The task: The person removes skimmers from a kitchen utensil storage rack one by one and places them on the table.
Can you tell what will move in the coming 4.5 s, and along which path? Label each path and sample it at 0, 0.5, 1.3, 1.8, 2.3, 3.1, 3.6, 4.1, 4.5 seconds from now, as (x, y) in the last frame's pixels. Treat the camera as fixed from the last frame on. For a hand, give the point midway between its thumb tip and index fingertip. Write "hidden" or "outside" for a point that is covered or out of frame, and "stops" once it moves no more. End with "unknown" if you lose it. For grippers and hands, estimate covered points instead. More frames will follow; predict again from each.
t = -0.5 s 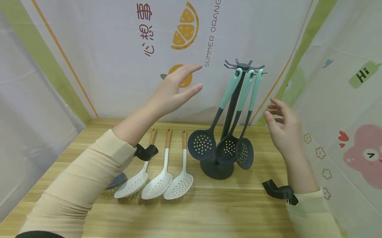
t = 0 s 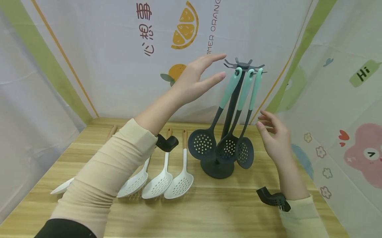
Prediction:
dark skimmer with mint handle: (245, 129) (245, 129) (245, 129) (247, 129) (254, 127) (261, 141) (254, 152) (250, 158) (248, 162)
left hand: (222, 64) (241, 61) (244, 67) (241, 65) (240, 64) (239, 64) stops
right hand: (257, 117) (247, 123) (245, 124) (245, 124) (252, 124) (260, 132) (251, 142) (247, 148) (244, 151)

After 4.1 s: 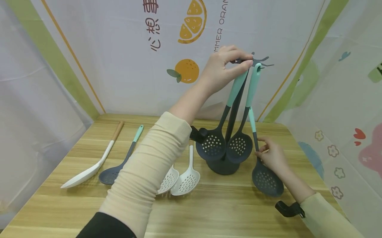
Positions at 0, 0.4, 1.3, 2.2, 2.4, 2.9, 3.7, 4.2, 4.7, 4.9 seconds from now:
dark skimmer with mint handle: (259, 157) (256, 161) (253, 165) (248, 168) (248, 169) (246, 169) (247, 170) (247, 171) (248, 171) (250, 174)
right hand: (255, 146) (252, 149) (247, 153) (245, 160) (244, 161) (244, 163) (244, 162) (245, 162) (246, 162) (247, 157)

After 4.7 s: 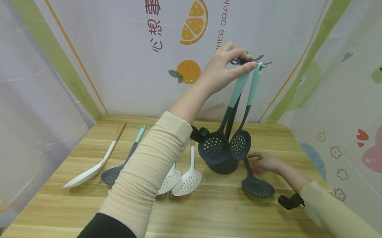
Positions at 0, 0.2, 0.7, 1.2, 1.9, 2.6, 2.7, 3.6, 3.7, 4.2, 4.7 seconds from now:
dark skimmer with mint handle: (244, 120) (244, 120) (244, 120) (244, 120) (245, 120) (249, 122) (249, 122) (251, 128) (251, 128) (255, 128) (268, 126)
right hand: (248, 162) (249, 157) (254, 134) (250, 123) (242, 121) (245, 122) (245, 123) (248, 126) (249, 126) (252, 127) (265, 125)

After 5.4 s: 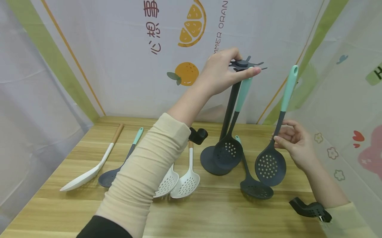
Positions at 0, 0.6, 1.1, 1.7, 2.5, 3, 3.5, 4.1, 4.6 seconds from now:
dark skimmer with mint handle: (277, 132) (291, 143) (295, 152) (289, 160) (282, 166) (279, 167) (276, 168) (276, 169) (275, 171)
right hand: (273, 131) (284, 137) (288, 143) (281, 150) (274, 158) (272, 159) (271, 161) (270, 162) (270, 164)

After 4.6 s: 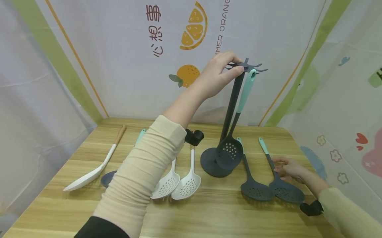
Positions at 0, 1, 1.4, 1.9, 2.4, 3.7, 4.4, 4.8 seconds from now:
dark skimmer with mint handle: (233, 127) (233, 127) (233, 127) (233, 127) (233, 127) (237, 126) (242, 133) (243, 134)
right hand: (272, 166) (273, 169) (274, 156) (271, 146) (262, 136) (237, 127) (237, 133) (238, 134)

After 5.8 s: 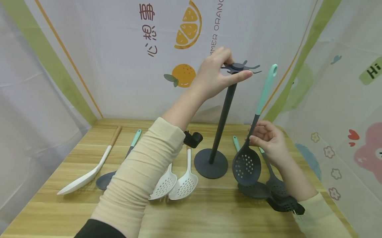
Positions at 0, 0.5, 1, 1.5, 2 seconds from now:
dark skimmer with mint handle: (251, 132) (260, 135) (271, 141) (279, 147) (294, 150)
right hand: (248, 132) (256, 134) (269, 135) (277, 139) (291, 142)

